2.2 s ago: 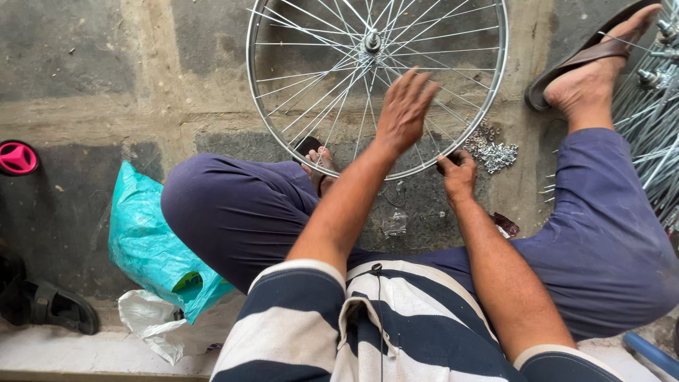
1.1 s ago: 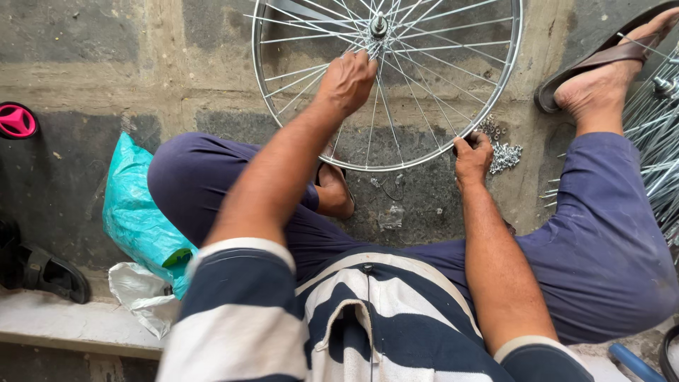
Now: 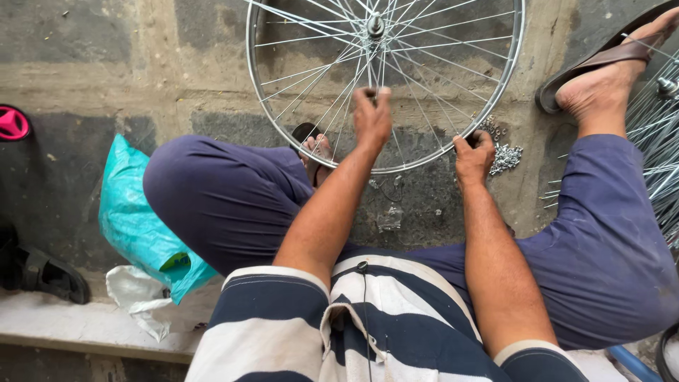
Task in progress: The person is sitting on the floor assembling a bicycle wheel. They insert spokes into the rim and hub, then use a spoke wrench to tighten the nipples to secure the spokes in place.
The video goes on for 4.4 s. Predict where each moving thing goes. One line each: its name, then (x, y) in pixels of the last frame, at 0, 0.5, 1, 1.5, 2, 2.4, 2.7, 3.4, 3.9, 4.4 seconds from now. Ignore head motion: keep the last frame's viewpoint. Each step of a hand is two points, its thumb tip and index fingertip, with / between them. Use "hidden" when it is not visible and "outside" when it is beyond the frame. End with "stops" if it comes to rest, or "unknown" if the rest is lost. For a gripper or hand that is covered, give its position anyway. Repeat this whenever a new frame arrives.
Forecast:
silver spoked bicycle wheel: (376, 34) (379, 34) (382, 37) (391, 47) (394, 44) (394, 48) stops
left hand: (384, 92)/(373, 93) (354, 115)/(347, 121) (405, 115)/(407, 124) (442, 149)/(431, 140) (450, 149)/(444, 145) (451, 148)/(444, 146) (452, 149)/(446, 145) (444, 146)/(449, 139) (451, 146)/(454, 134) (449, 147)/(449, 143)
right hand: (456, 136)/(465, 133) (456, 137)/(467, 132) (422, 151)/(487, 128) (465, 141)/(485, 131) (524, 142)/(526, 138) (522, 133)/(522, 128) (525, 136)/(519, 137) (508, 132)/(512, 127) (461, 143)/(470, 142) (508, 144)/(527, 143)

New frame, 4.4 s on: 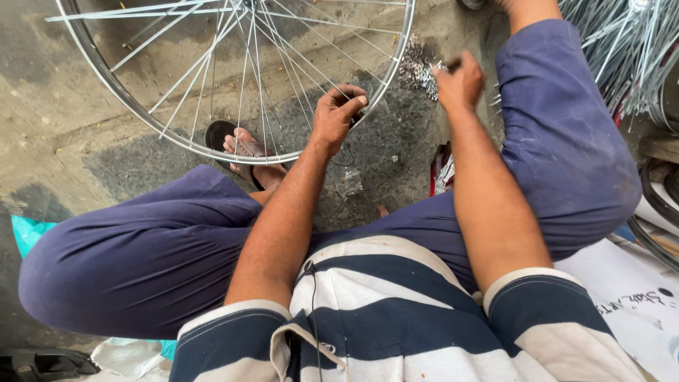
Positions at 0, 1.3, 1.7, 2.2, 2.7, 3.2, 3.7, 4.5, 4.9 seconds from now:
silver spoked bicycle wheel: (248, 11) outside (239, 9) (239, 17) (242, 32) (243, 29) (240, 33) (239, 25) (236, 12)
small metal spoke nipple: hidden (404, 87) (362, 99) (368, 103) (361, 115) hidden hidden hidden hidden
left hand: (365, 100)/(364, 95) (362, 96)/(362, 87) (358, 98)/(358, 89) (354, 93)/(355, 90) (353, 93)/(344, 94) (355, 94)/(344, 95) (353, 93)/(342, 95) (355, 95)/(346, 90) (357, 102)/(340, 90)
right hand: (430, 66)/(448, 58) (408, 78)/(412, 70) (365, 101)/(365, 94) (370, 106)/(370, 96) (362, 115)/(376, 107) (366, 117)/(375, 113) (359, 115)/(373, 114) (364, 109)/(376, 107) (390, 93)/(387, 88)

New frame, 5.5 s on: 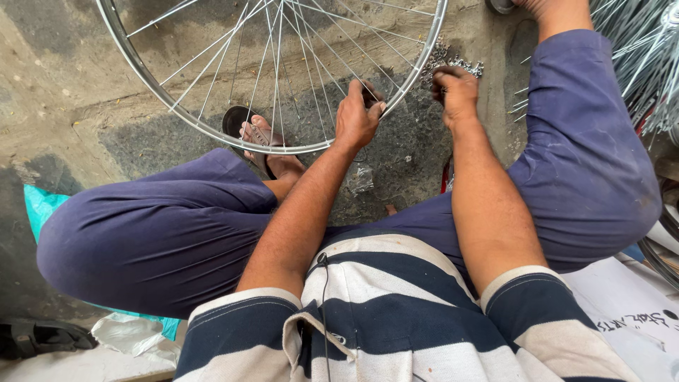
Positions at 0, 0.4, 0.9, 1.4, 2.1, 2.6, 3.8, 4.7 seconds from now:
silver spoked bicycle wheel: (276, 6) (279, 8) outside outside (289, 4) outside outside (276, 22)
left hand: (382, 103)/(370, 89) (378, 110)/(363, 107) (372, 111)/(378, 101) (383, 100)/(382, 100) (396, 96)/(394, 87) (403, 91)/(394, 93) (388, 83)/(392, 79) (379, 94)/(373, 100)
right hand: (438, 76)/(437, 71) (430, 83)/(433, 79) (421, 64)/(436, 62) (434, 88)/(434, 81) (462, 89)/(472, 89) (471, 87)/(473, 81) (441, 99)/(450, 95) (407, 123)/(407, 115)

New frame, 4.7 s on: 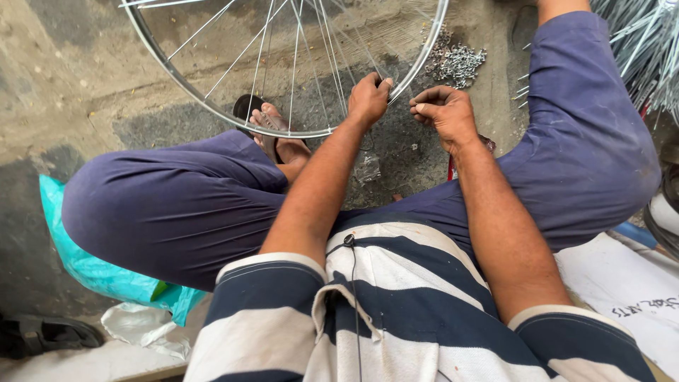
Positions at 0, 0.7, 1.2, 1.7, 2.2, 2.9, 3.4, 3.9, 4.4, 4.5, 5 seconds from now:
silver spoked bicycle wheel: (292, 6) (292, 21) (292, 14) outside outside outside outside outside outside outside outside
left hand: (389, 79)/(382, 87) (388, 75)/(379, 70) (390, 74)/(381, 70) (396, 81)/(379, 68) (402, 82)/(391, 62) (403, 89)/(384, 74) (402, 88)/(388, 67) (405, 88)/(389, 65) (404, 91)/(389, 69) (405, 91)/(390, 69) (400, 85)/(385, 64)
right hand: (417, 104)/(417, 96) (401, 98)/(414, 90) (400, 97)/(416, 93) (399, 91)/(401, 87) (435, 81)/(439, 74) (466, 52)/(470, 47) (498, 59)/(500, 50) (500, 59)/(497, 56) (490, 55)/(497, 56) (489, 49)/(496, 50) (489, 26)/(491, 26)

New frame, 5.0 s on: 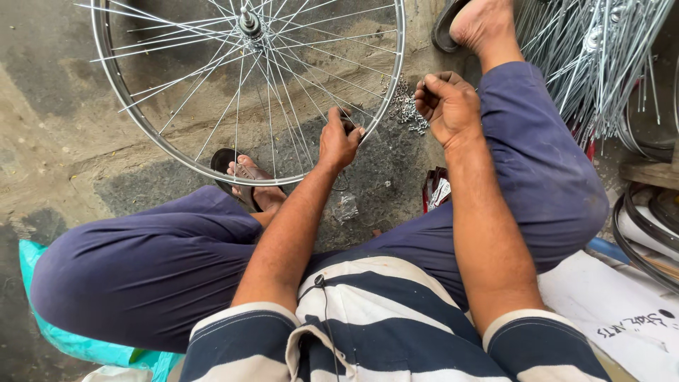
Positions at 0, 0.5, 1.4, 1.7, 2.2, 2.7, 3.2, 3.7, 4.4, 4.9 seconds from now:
silver spoked bicycle wheel: (251, 30) (254, 28) (259, 35) (257, 32) (263, 41) (259, 39) (241, 36) (239, 39) (232, 38) (233, 33)
left hand: (362, 130)/(345, 112) (360, 132)/(344, 116) (370, 121)/(372, 116) (359, 125)/(357, 119) (355, 121)/(353, 113) (358, 131)/(361, 119) (302, 34)/(298, 10) (305, 85)/(299, 96) (305, 66)/(296, 69) (276, 104)/(255, 83)
right hand: (431, 78)/(433, 79) (424, 88)/(424, 88) (373, 111)/(377, 109) (365, 121)/(366, 116) (365, 127)/(364, 118) (364, 125)/(364, 116) (376, 117)/(378, 112) (382, 107)/(387, 104) (391, 103)/(390, 100) (389, 99)/(390, 95)

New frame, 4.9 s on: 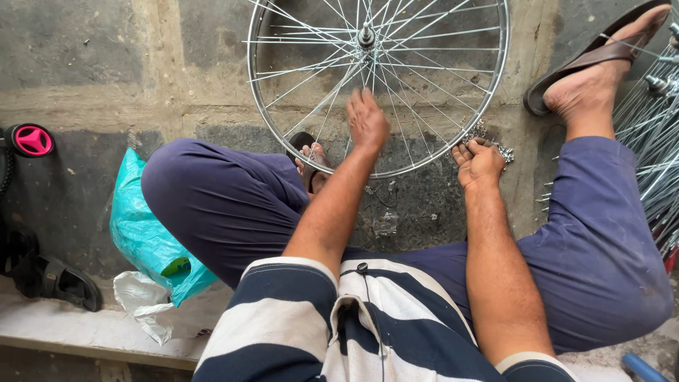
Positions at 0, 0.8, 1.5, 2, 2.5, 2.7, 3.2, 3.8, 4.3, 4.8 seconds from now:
silver spoked bicycle wheel: (367, 42) (368, 44) (373, 79) (363, 91) (362, 93) (362, 90) (364, 84) (365, 70) (368, 65) (378, 64)
left hand: (376, 110)/(367, 86) (371, 123)/(358, 118) (411, 154)/(403, 152) (420, 148)/(410, 142) (421, 146)/(412, 142) (421, 146)/(411, 142) (425, 150)/(418, 141) (426, 150)/(414, 133) (426, 152)/(412, 138) (432, 154)/(416, 141)
right hand: (473, 142)/(476, 139) (476, 136)/(480, 134) (477, 137)/(485, 135) (424, 170)/(439, 163) (425, 164)/(440, 164) (424, 165)/(440, 166) (424, 160)/(428, 158) (420, 163)/(426, 158) (478, 156)/(483, 150) (489, 149)/(485, 155)

